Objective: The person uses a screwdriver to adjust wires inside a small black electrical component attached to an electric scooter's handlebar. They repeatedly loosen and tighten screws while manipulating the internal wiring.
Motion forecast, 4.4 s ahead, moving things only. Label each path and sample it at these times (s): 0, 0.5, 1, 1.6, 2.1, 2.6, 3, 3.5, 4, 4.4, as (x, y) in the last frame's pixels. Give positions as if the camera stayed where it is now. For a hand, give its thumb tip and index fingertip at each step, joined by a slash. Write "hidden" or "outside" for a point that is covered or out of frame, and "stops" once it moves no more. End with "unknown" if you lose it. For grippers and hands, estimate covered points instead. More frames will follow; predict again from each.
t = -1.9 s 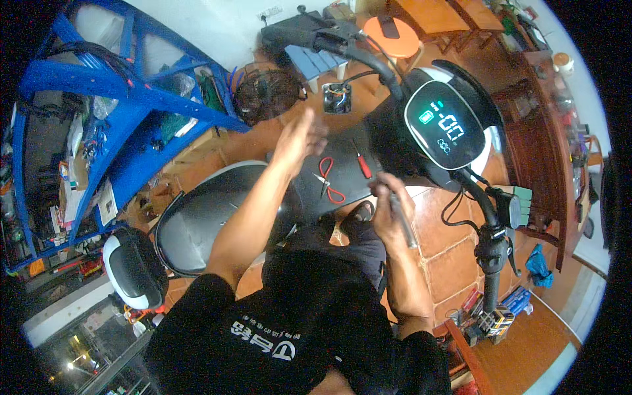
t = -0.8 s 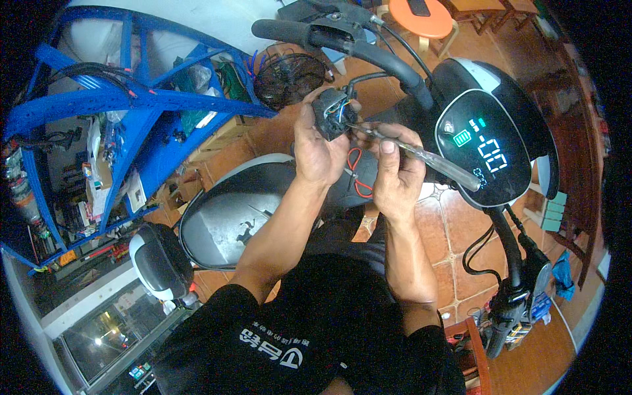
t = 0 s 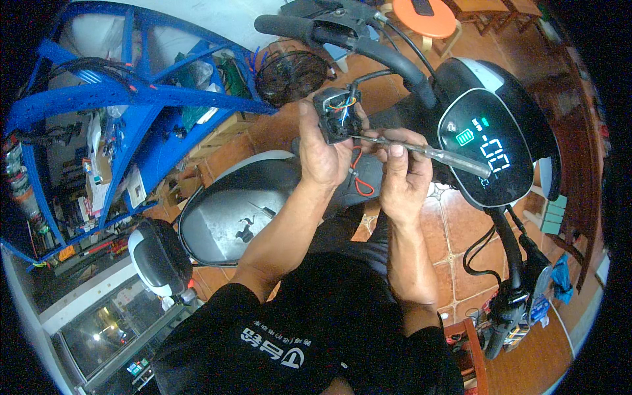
clear-handled screwdriver: (422, 151) (421, 158) (418, 162) (419, 158) (420, 159) (404, 192) (399, 195) (402, 194) (393, 190) (381, 196)
left hand: (290, 106)/(343, 95) (299, 104)/(334, 90) (303, 108)/(335, 91) (302, 105)/(336, 90) (305, 107)/(334, 90) (313, 112)/(335, 91) (315, 115)/(334, 91) (314, 116)/(335, 93) (305, 111)/(334, 91) (291, 108)/(334, 88)
right hand: (390, 143)/(386, 134) (387, 150)/(383, 139) (383, 152)/(381, 140) (386, 148)/(385, 136) (384, 149)/(383, 138) (367, 165)/(378, 160) (364, 164)/(379, 163) (366, 164)/(379, 160) (363, 161)/(369, 154) (353, 163)/(357, 154)

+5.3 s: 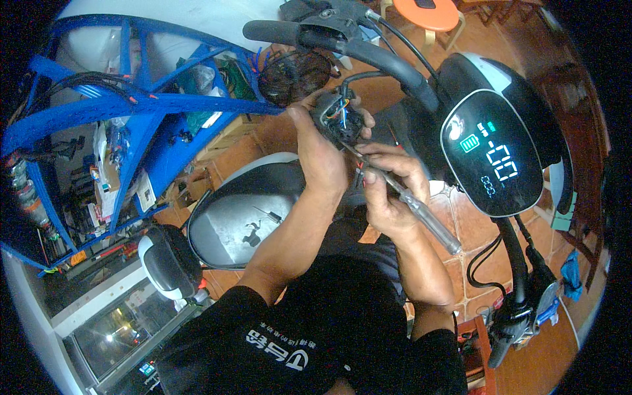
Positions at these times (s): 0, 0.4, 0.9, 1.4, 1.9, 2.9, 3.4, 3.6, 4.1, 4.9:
clear-handled screwdriver: (403, 194) (415, 171) (414, 174) (395, 187) (391, 179) (410, 174) (409, 177) (409, 177) (424, 166) (422, 162)
left hand: (288, 108)/(339, 96) (284, 99)/(336, 92) (292, 90)/(346, 92) (295, 82)/(347, 86) (295, 82)/(342, 88) (287, 88)/(330, 86) (295, 90)/(328, 90) (298, 92)/(333, 89) (300, 95)/(337, 89) (295, 96)/(336, 93)
right hand: (366, 169)/(374, 161) (379, 151)/(387, 146) (375, 154)/(382, 146) (365, 158)/(368, 150) (359, 149)/(362, 141) (370, 157)/(376, 150) (371, 164)/(374, 153) (372, 163)/(374, 154) (383, 158)/(386, 152) (381, 157)/(384, 151)

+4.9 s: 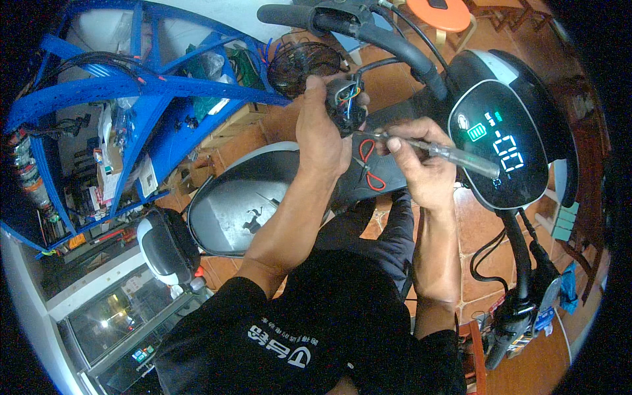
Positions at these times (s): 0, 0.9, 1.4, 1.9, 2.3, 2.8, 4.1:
black switch housing with colored wires: (346, 106) (347, 104) (353, 107) (357, 108) (355, 112) (356, 114) (347, 108)
clear-handled screwdriver: (430, 148) (419, 178) (400, 195) (383, 202) (421, 207) (427, 189) (388, 150)
left hand: (306, 77)/(346, 77) (308, 78)/(349, 77) (314, 87)/(346, 78) (311, 92)/(347, 75) (311, 94)/(344, 78) (318, 96)/(347, 79) (293, 79)/(346, 73)
right hand: (389, 141)/(391, 136) (381, 155)/(390, 150) (373, 157)/(383, 153) (364, 163)/(370, 154) (385, 167)/(398, 161) (391, 160)/(401, 151) (361, 139)/(373, 115)

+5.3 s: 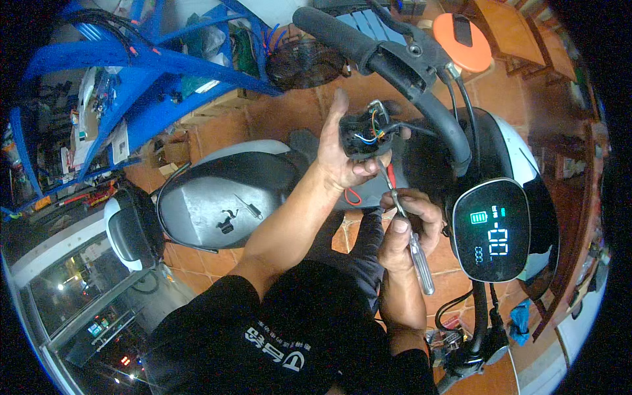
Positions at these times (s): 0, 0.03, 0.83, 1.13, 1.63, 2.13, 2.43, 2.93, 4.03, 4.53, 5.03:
black switch housing with colored wires: (365, 133) (365, 133) (368, 137) (367, 137) (370, 135) (370, 135) (369, 136) (369, 139) (371, 145) (369, 147) (369, 156)
left hand: (328, 89)/(395, 104) (330, 89)/(396, 104) (328, 89)/(395, 108) (328, 89)/(394, 104) (339, 89)/(399, 105) (345, 91)/(400, 103) (335, 90)/(394, 103) (327, 94)/(388, 102) (328, 112)/(376, 102) (334, 130)/(377, 102) (326, 135)/(379, 120)
right hand: (394, 223)/(407, 201) (395, 222)/(406, 202) (400, 229)/(407, 210) (399, 230)/(407, 209) (397, 231)/(408, 209) (399, 228)/(407, 213) (396, 234)/(406, 212) (393, 239)/(405, 217) (398, 221)/(403, 203) (403, 224)/(403, 207) (396, 217)/(396, 209)

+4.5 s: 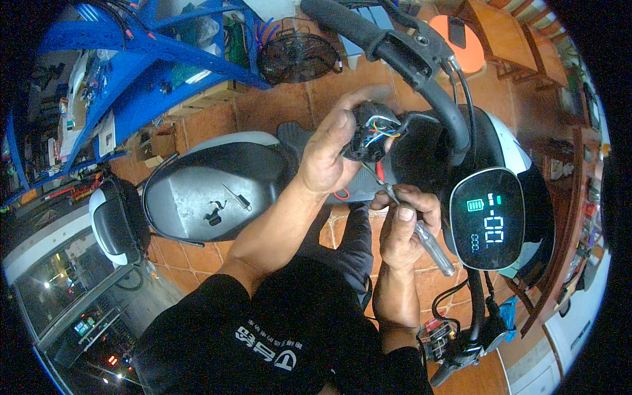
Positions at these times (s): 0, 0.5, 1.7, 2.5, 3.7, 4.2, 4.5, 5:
black switch housing with colored wires: (371, 132) (370, 141) (365, 146) (360, 146) (427, 161) (418, 156) (390, 139) (393, 140)
clear-handled screwdriver: (412, 219) (417, 225) (360, 252) (395, 240) (444, 239) (448, 234) (482, 256) (477, 242)
left hand: (338, 113)/(379, 90) (330, 117)/(380, 108) (317, 133)/(376, 117) (314, 125)/(372, 116) (409, 116)/(440, 145) (401, 108)/(428, 123) (369, 83)/(412, 108) (388, 89)/(412, 108)
right hand: (403, 210)/(402, 193) (398, 201)/(396, 195) (348, 212)/(358, 207) (372, 208)/(379, 202) (427, 194)/(466, 178) (434, 191)/(460, 171) (470, 232)/(471, 192) (451, 217)/(453, 196)

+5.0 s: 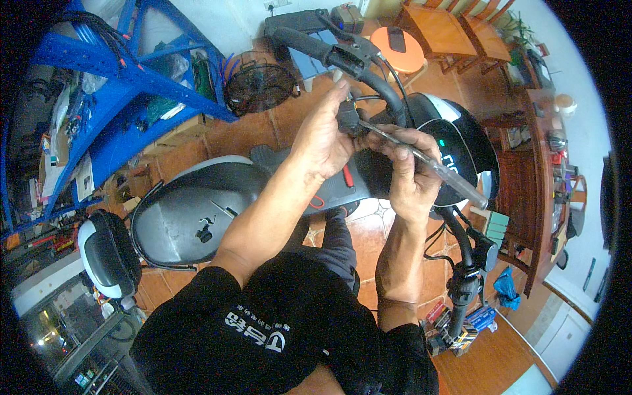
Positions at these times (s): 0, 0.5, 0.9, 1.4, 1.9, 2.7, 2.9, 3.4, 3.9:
clear-handled screwdriver: (427, 161) (423, 170) (429, 148) (411, 184) (425, 147) (424, 168) (420, 146) (415, 134) (407, 149)
right hand: (400, 147)/(398, 136) (390, 147)/(394, 142) (397, 137)/(398, 135) (380, 152)/(386, 149) (383, 141)/(383, 142) (381, 147)/(381, 145) (380, 143)/(379, 139) (374, 135)/(371, 132) (375, 149)/(374, 142)

